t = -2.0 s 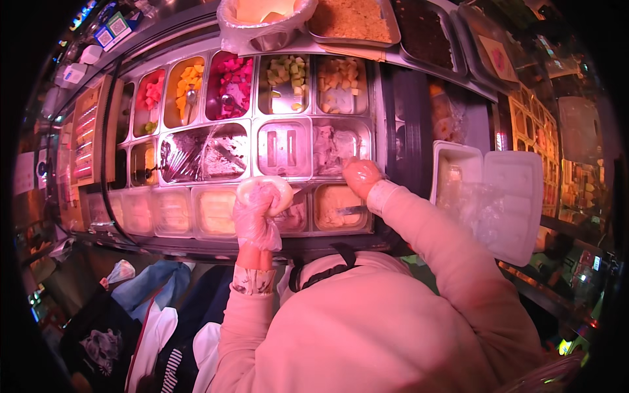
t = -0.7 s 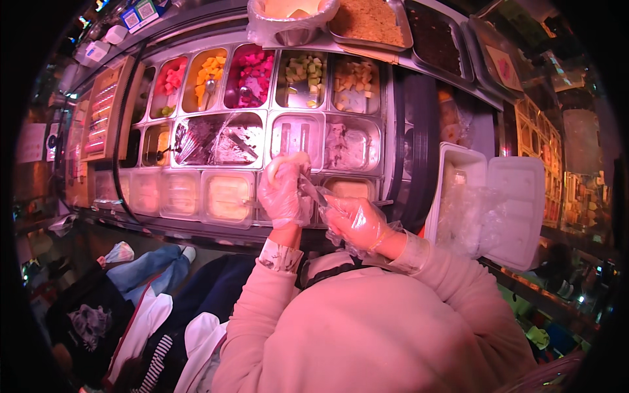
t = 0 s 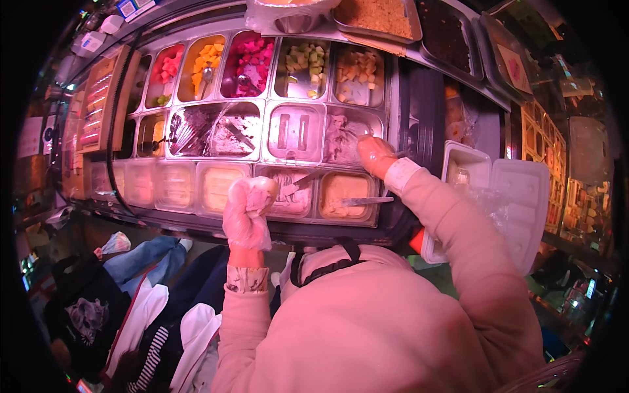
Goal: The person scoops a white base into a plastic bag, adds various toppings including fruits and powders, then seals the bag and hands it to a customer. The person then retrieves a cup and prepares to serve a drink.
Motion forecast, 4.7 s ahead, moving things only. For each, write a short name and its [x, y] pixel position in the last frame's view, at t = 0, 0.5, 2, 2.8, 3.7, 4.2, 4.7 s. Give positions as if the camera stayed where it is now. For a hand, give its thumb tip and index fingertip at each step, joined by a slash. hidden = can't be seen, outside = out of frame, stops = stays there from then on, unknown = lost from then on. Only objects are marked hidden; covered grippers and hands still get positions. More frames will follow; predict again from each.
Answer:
round white dough wrapper with fillings: [255, 194] [268, 195] [266, 251] [198, 259] [180, 252] [189, 244] [198, 252]
metal spatula for purple paste: [358, 138] [352, 159] [363, 133] [358, 148] stops
metal spatula for cream: hidden hidden hidden hidden [243, 195] [232, 177] [248, 199]
translucent plastic tub lid: [221, 189] [221, 189] [221, 189] [230, 185] [170, 186] stops
left hand: [234, 185]/[246, 180] [272, 197]/[260, 176] [246, 237]/[256, 245] [196, 257]/[198, 247] [169, 246]/[178, 248] [165, 242]/[178, 234] [173, 255]/[190, 240]
right hand: [366, 150]/[363, 146] [368, 162]/[367, 161] [371, 131]/[372, 127] [256, 163]/[264, 156] [257, 200]/[266, 192] [252, 171]/[253, 166] [261, 196]/[262, 193]

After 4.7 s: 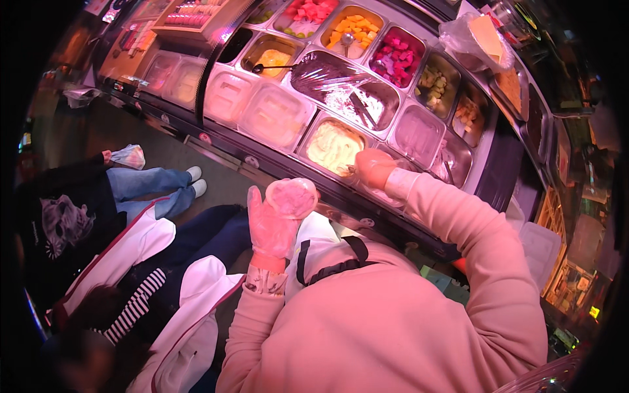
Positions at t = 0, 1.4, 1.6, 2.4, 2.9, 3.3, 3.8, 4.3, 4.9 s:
round white dough wrapper with fillings: [292, 197] [301, 152] [297, 160] [287, 189] [293, 153] [302, 138] [293, 135] [345, 130] [323, 144]
metal spatula for cream: [352, 169] [341, 144] [334, 148] [351, 152] stops
metal spatula for red beans: [362, 110] [362, 110] [362, 110] [357, 105] [367, 111] [368, 111] [370, 110] [375, 131] [377, 152]
left hand: [253, 187]/[287, 180] [229, 147]/[304, 125] [240, 151]/[304, 132] [240, 184]/[281, 169] [244, 148]/[289, 136] [251, 130]/[297, 120] [240, 131]/[287, 116] [306, 105]/[345, 103] [330, 132]/[329, 127]
right hand: [362, 172]/[361, 169] [379, 180]/[363, 157] [379, 181]/[361, 160] [361, 115]/[369, 112] [370, 108]/[370, 104] [362, 102]/[361, 97] [378, 113]/[377, 113] [404, 167]/[394, 141] [421, 181]/[406, 164]

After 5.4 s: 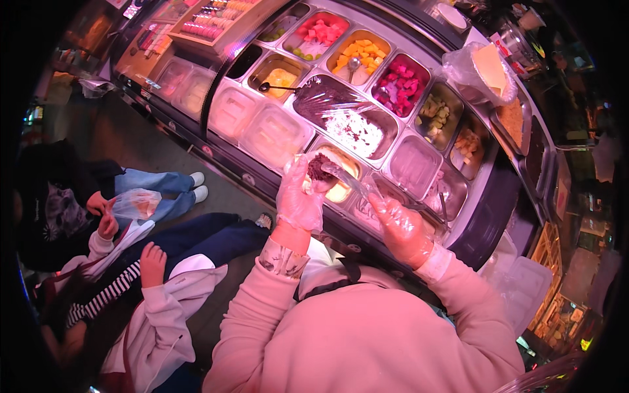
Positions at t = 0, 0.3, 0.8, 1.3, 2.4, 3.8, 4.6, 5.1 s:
round white dough wrapper with fillings: [316, 172] [310, 171] [298, 162] [305, 175] [315, 176] [299, 210] [275, 139] [273, 144]
metal spatula for red beans: [346, 178] [347, 185] [384, 168] [355, 128] [350, 177] [318, 241] [354, 145] [357, 146]
left hand: [304, 158]/[306, 153] [315, 160]/[310, 153] [291, 153]/[293, 149] [307, 175]/[301, 161] [262, 173]/[306, 151] [236, 197]/[296, 177] [268, 143]/[276, 124] [271, 144]/[280, 131]
right hand: [385, 215]/[372, 193] [381, 219]/[366, 197] [389, 189]/[379, 169] [349, 130]/[354, 134] [373, 210]/[366, 187] [353, 261]/[345, 253] [355, 189]/[358, 175] [367, 151]/[363, 156]

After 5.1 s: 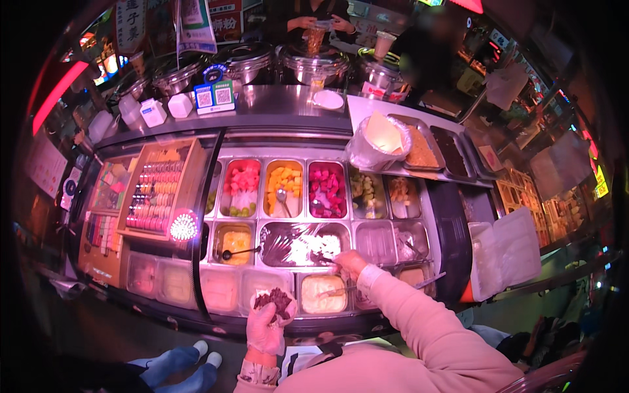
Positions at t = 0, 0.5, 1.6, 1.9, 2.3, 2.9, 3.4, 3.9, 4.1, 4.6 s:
round white dough wrapper with fillings: [273, 305] [294, 308] [292, 311] [286, 314] [285, 330] [283, 344] [280, 348] [284, 338] [297, 324] [294, 312]
metal spatula for cream: [336, 291] [336, 291] [336, 291] [336, 291] [336, 291] [333, 289] [327, 283] [343, 296] [341, 298] [334, 316]
left hand: [273, 306]/[271, 292] [277, 300]/[284, 294] [269, 309]/[279, 296] [262, 315]/[274, 302] [262, 327]/[277, 318] [265, 340]/[271, 334] [244, 352]/[268, 334] [247, 342]/[272, 323] [256, 329]/[280, 308] [256, 321]/[279, 294]
right hand: [333, 257]/[333, 262] [370, 221]/[378, 200] [479, 207]/[475, 199] [371, 285]/[362, 284] [353, 312]/[350, 310] [343, 292]/[349, 282] [343, 289]/[342, 285] [363, 290]/[364, 293] [364, 302]/[358, 302] [377, 319]/[361, 312]

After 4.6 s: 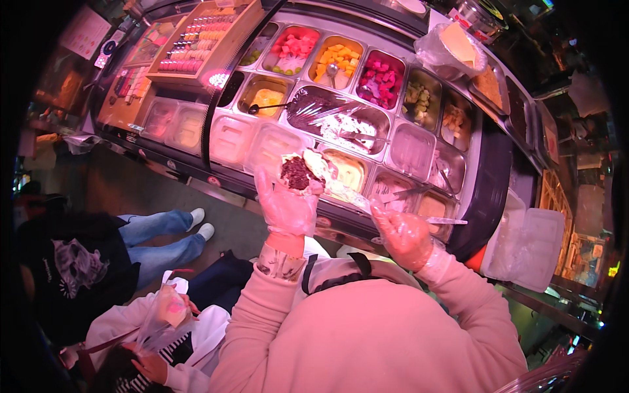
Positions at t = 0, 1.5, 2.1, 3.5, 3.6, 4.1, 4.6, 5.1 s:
round white dough wrapper with fillings: [302, 173] [221, 210] [198, 206] [238, 188] [238, 188] [220, 194] [201, 205] [203, 201]
metal spatula for cream: [344, 193] hidden hidden [363, 187] [364, 186] [248, 132] [200, 124] [203, 134]
translucent plastic tub lid: [190, 127] [190, 127] [188, 126] [234, 137] stops
left hand: [256, 168]/[294, 148] [178, 214]/[211, 191] [165, 214]/[190, 193] [191, 186]/[227, 170] [192, 185]/[228, 169] [177, 196]/[212, 176] [166, 216]/[193, 193] [167, 213]/[195, 189]
right hand: [387, 222]/[375, 200] [237, 121]/[238, 117] [219, 117]/[226, 107] [375, 199]/[384, 198] [377, 200]/[386, 198] [255, 135]/[253, 139] [213, 128]/[214, 126] [214, 138]/[217, 139]

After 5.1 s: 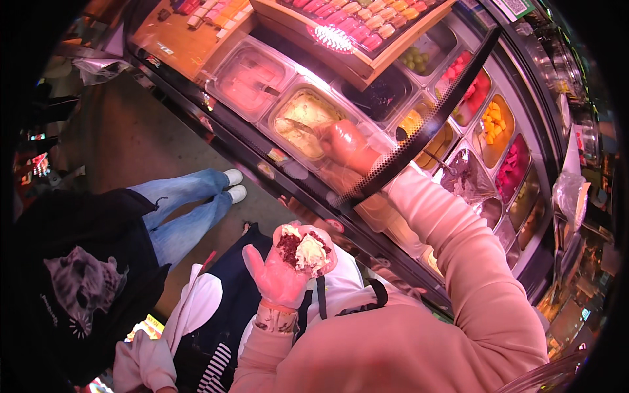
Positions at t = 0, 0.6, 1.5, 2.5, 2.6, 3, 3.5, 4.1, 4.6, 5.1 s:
round white dough wrapper with fillings: [304, 250] [343, 257] [434, 249] [407, 276] [417, 276] [401, 268] [381, 226] [376, 207] [279, 241] [431, 266]
metal spatula for cream: [306, 128] [350, 130] [447, 293] [440, 326] [435, 326] [453, 292] [422, 267] [422, 266] [380, 169] [442, 274]
left hand: [240, 248]/[290, 223] [276, 251]/[326, 226] [385, 255]/[434, 216] [355, 283]/[403, 245] [363, 288]/[410, 244] [346, 281]/[397, 236] [326, 229]/[371, 189] [299, 211]/[361, 164] [212, 256]/[255, 207] [401, 254]/[430, 228]
right hand: [319, 139]/[320, 139] [369, 139]/[365, 141] [451, 318]/[461, 311] [465, 332]/[459, 338] [459, 334]/[449, 333] [457, 319]/[464, 308] [430, 301]/[440, 296] [448, 287]/[438, 274] [397, 185]/[393, 191] [449, 287]/[444, 291]

